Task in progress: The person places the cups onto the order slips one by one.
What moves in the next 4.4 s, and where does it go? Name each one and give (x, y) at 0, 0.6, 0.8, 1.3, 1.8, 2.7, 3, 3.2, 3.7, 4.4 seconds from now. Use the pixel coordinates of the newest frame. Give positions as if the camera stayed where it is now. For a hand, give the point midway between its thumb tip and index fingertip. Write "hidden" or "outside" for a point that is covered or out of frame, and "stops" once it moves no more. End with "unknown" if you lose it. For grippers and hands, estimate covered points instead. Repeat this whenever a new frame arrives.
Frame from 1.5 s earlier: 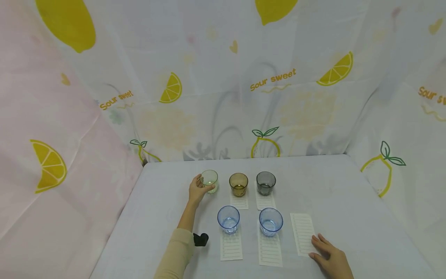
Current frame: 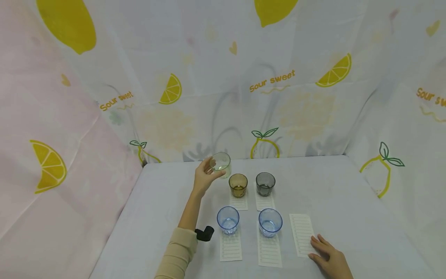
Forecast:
pale green glass cup: (221, 164) (240, 167) (246, 169) (261, 173) (272, 179) (291, 195) (296, 202) (298, 205) (301, 211) (307, 221)
left hand: (214, 164) (232, 167) (240, 169) (253, 172) (266, 178) (285, 195) (290, 202) (293, 206) (297, 212) (304, 222)

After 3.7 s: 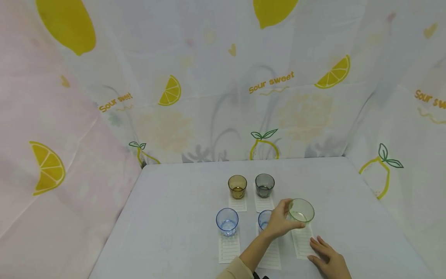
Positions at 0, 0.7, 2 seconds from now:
pale green glass cup: (300, 212) (306, 222) (306, 229)
left hand: (297, 213) (303, 223) (302, 229)

